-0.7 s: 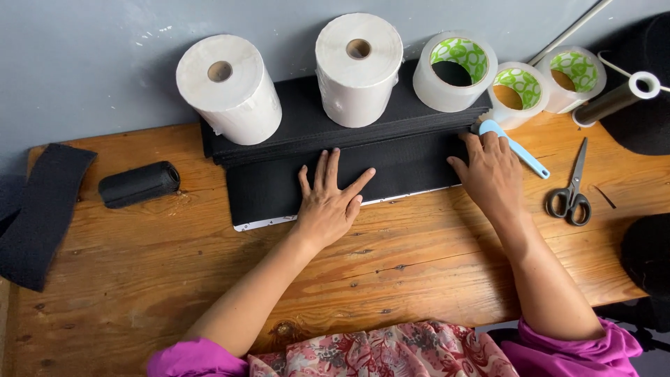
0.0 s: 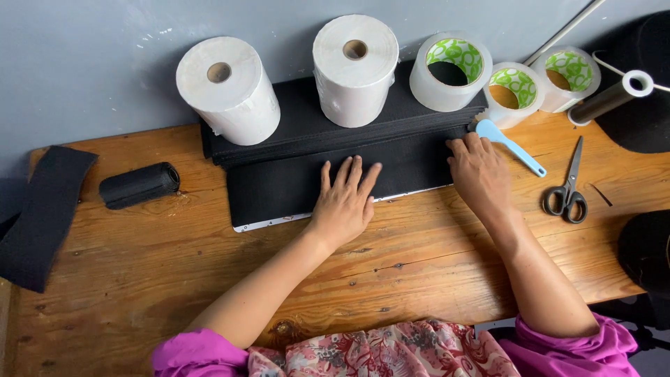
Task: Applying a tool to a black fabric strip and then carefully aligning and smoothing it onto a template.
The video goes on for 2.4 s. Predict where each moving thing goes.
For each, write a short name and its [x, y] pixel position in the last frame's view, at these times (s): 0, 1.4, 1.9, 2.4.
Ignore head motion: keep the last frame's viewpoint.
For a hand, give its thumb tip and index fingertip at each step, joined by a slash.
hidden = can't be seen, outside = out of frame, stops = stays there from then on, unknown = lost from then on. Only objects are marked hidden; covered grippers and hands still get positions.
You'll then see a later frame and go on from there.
left hand: [370, 200]/[380, 166] [401, 197]/[410, 165] [299, 220]/[292, 183] [284, 209]/[288, 180]
right hand: [451, 161]/[455, 148] [407, 195]/[428, 145] [410, 198]/[428, 148] [418, 187]/[426, 148]

